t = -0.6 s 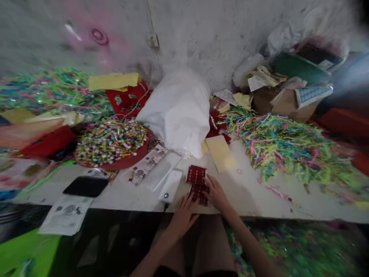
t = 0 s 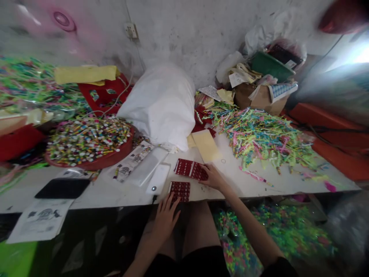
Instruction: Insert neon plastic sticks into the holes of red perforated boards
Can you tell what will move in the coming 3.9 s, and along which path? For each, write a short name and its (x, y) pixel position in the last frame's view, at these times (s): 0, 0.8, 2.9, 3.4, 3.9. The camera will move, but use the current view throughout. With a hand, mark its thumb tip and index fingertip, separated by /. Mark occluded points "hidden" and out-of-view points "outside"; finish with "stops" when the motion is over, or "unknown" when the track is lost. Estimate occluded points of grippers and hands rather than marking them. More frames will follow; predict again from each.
large red perforated board: (180, 192) (203, 187) (200, 182) stops
left hand: (177, 210)/(179, 199) (202, 205)/(201, 194) unknown
right hand: (199, 182)/(199, 164) (209, 181)/(211, 173) (236, 156)/(239, 153) (265, 157)/(264, 154) (252, 160)/(255, 158)

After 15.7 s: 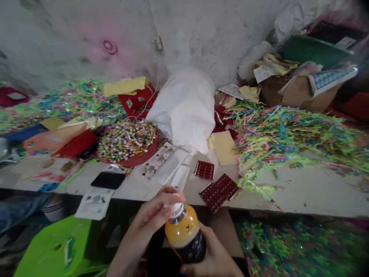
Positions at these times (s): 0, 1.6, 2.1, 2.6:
milk tea bottle with dark label: (186, 235) outside outside outside
white bottle cap: (176, 209) outside outside outside
left hand: (170, 208)/(178, 204) (80, 250)/(92, 250) outside/(62, 249) outside

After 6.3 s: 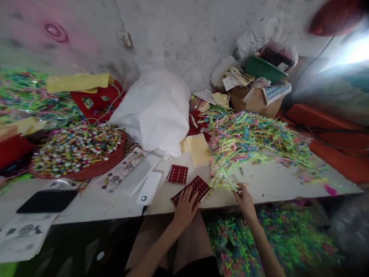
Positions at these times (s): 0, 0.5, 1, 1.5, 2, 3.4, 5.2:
large red perforated board: (191, 193) (186, 198) (186, 199) (185, 199) (187, 201) (199, 194) (200, 192)
neon yellow-green plastic stick: (229, 185) (204, 174) (202, 177) (202, 174) (198, 170) (206, 175) (194, 161)
left hand: (197, 203)/(198, 191) (193, 210)/(193, 199) (192, 210)/(193, 199) (191, 209)/(192, 199) (189, 207)/(193, 199) (201, 197)/(200, 187) (206, 199)/(205, 188)
right hand: (233, 190)/(235, 185) (196, 177)/(199, 176) (194, 177)/(196, 180) (193, 179)/(196, 181) (194, 180)/(194, 176) (202, 182)/(205, 182) (213, 184)/(214, 190)

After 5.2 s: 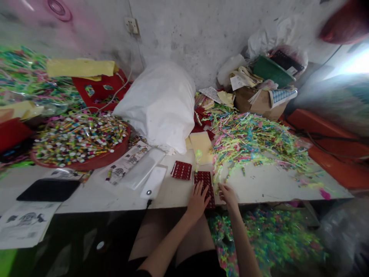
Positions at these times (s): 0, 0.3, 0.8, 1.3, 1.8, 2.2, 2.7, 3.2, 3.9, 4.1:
short neon green plastic stick: (219, 182) (206, 179) (199, 173) (193, 173) (183, 167) (183, 162) (188, 172) (209, 174) (196, 177) (196, 175)
left hand: (209, 196)/(208, 185) (209, 196)/(209, 184) (209, 198)/(207, 186) (206, 197)/(207, 186) (187, 171)/(181, 165) (187, 174)/(190, 171) (191, 172)/(189, 171) (192, 179)/(191, 177) (194, 182)/(194, 179) (194, 181)/(194, 179)
right hand: (217, 182)/(218, 188) (211, 176)/(210, 177) (199, 173)/(202, 175) (195, 175)/(198, 177) (195, 175)/(197, 176) (195, 175)/(197, 176) (188, 186)/(188, 178) (202, 178)/(202, 179) (196, 178)/(195, 178) (196, 178)/(196, 178)

